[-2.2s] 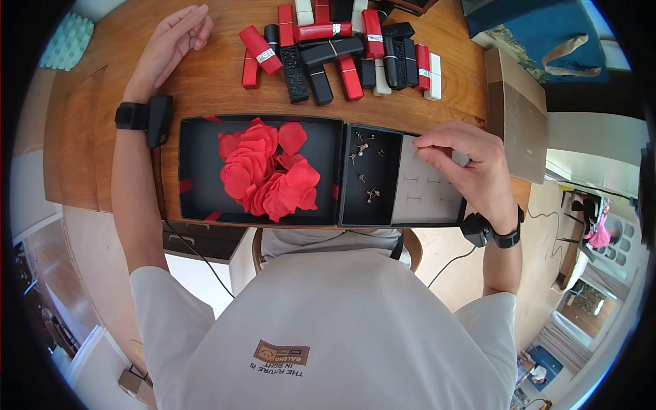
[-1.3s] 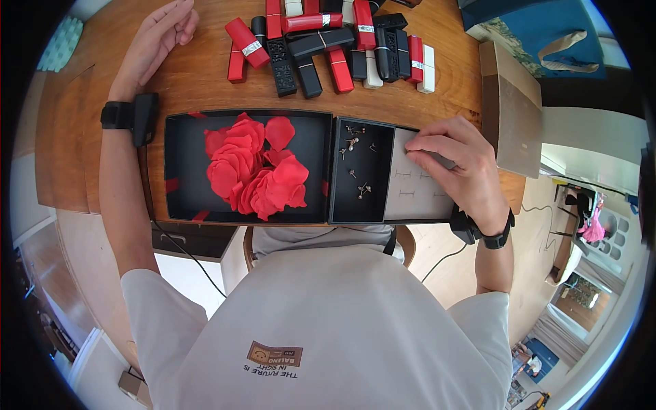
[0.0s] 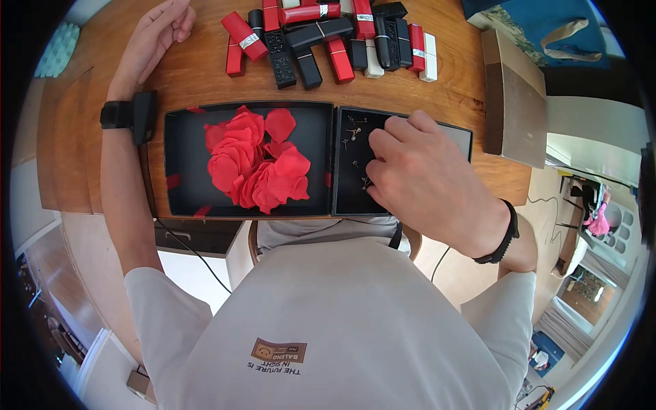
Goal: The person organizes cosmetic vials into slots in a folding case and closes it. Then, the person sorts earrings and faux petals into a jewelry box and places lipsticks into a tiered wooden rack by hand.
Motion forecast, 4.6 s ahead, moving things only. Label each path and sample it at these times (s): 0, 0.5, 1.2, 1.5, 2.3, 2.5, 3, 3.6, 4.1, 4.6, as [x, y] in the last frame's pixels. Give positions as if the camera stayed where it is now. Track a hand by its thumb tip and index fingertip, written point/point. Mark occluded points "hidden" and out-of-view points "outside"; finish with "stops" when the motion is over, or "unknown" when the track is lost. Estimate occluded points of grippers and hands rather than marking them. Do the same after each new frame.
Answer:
pearl stud earring: [380, 173] [390, 165] [433, 140] [427, 140] [425, 136] [424, 137] [422, 139] hidden hidden [422, 139]
small silver stud earring: [353, 136] [353, 136] [353, 136] [353, 136] [353, 136] [353, 136] [353, 136] [353, 136] [404, 145] [458, 157]
right hand: [391, 184]/[391, 183] [408, 174]/[405, 169] [441, 145]/[440, 137] [435, 144]/[436, 135] [439, 144]/[440, 135] [436, 139]/[437, 132] [434, 141]/[435, 135] [386, 143]/[384, 138] [370, 149]/[368, 142] [462, 156]/[458, 147]

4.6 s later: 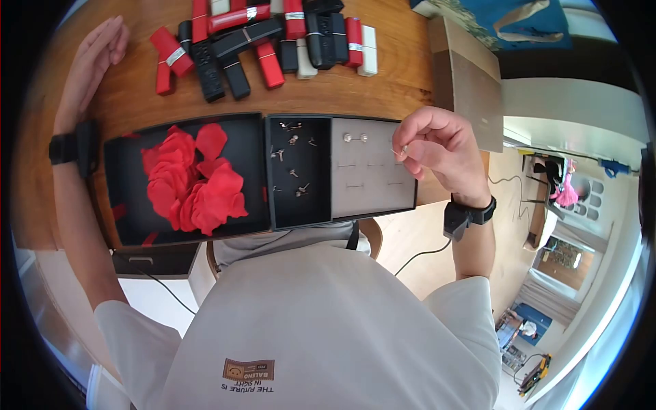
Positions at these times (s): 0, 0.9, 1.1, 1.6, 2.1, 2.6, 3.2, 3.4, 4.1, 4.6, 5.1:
small silver stud earring: [401, 154] [392, 141] stops
small silver stud earring: [294, 139] [294, 139] [294, 139] [294, 139] [294, 139] [294, 139] [294, 139] [294, 139] [294, 139] [386, 164] [403, 154]
right hand: [405, 152]/[400, 143] [399, 147]/[400, 139] [398, 144]/[400, 137] [401, 148]/[406, 139] [397, 147]/[399, 137] [396, 148]/[396, 139] [315, 150]/[308, 141] [311, 151]/[310, 147] [400, 156]/[400, 148] [396, 170]/[395, 159] [404, 161]/[404, 147]

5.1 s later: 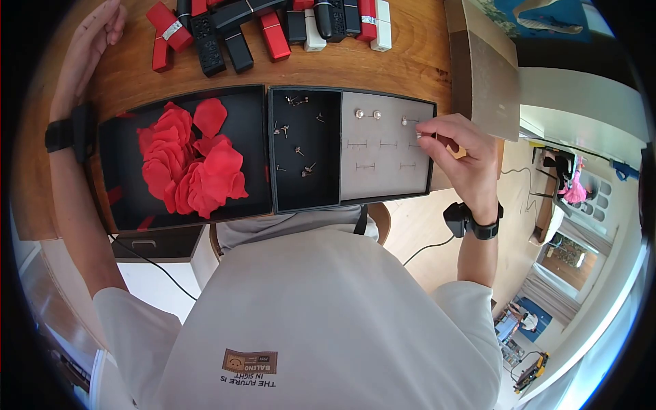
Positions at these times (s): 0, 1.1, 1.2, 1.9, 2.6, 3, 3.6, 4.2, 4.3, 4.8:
small silver stud earring: [418, 135] [421, 136] [425, 130] [421, 123] [418, 122] hidden hidden hidden hidden hidden
gray pearl stud earring: [285, 128] [285, 128] [285, 128] [285, 128] [285, 128] [285, 128] [289, 127] [294, 125] [295, 125] [365, 151]
right hand: [419, 144]/[420, 128] [429, 142]/[429, 135] [433, 137]/[433, 130] [428, 130]/[430, 124] [424, 128]/[425, 120] [409, 126]/[408, 113] [312, 134]/[312, 131] [301, 131]/[307, 127] [314, 129]/[320, 122] [375, 161]/[379, 153]

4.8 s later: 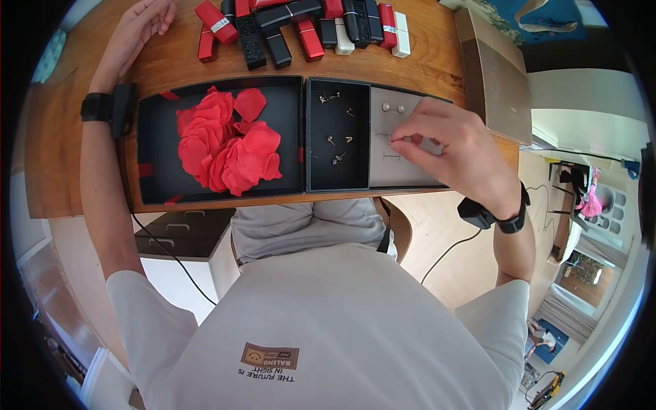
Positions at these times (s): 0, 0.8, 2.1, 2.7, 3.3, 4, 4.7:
gray pearl stud earring: [391, 141] [379, 148] [383, 152] [384, 147] [388, 146] [393, 146] [380, 131]
right hand: [400, 147]/[404, 140] [395, 153]/[392, 143] [394, 156]/[390, 148] [393, 154]/[391, 141] [404, 154]/[400, 142] [401, 152]/[399, 140] [389, 135]/[385, 122]

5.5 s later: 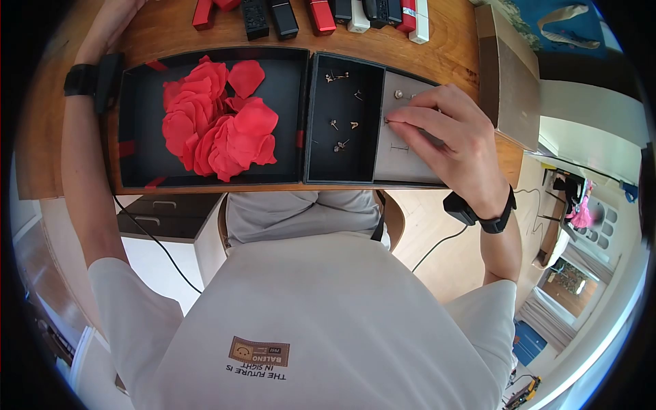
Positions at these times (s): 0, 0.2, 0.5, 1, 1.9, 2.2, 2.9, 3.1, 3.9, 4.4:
gray pearl stud earring: [336, 149] [336, 149] [336, 149] [363, 140] [409, 125] [404, 124] [409, 121] [411, 122] [403, 125] [404, 122]
right hand: [403, 127]/[402, 118] [401, 122]/[400, 114] [404, 125]/[405, 115] [354, 150]/[353, 146] [419, 131]/[415, 118] [415, 132]/[411, 122] [419, 128]/[416, 117] [422, 129]/[419, 118] [417, 131]/[417, 122] [422, 125]/[422, 118]

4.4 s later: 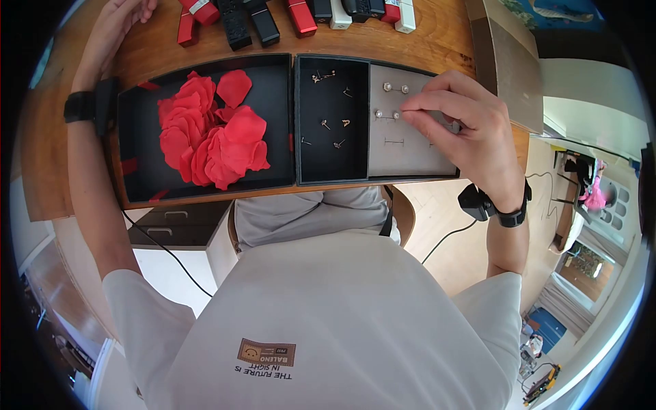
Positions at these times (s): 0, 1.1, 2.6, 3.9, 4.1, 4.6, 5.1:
small metal stud earring: [324, 123] hidden [426, 126] [408, 120] stops
right hand: [414, 116]/[413, 109] [340, 127]/[335, 116] [431, 133]/[438, 129] [423, 129]/[420, 122] [425, 127]/[422, 118] stops

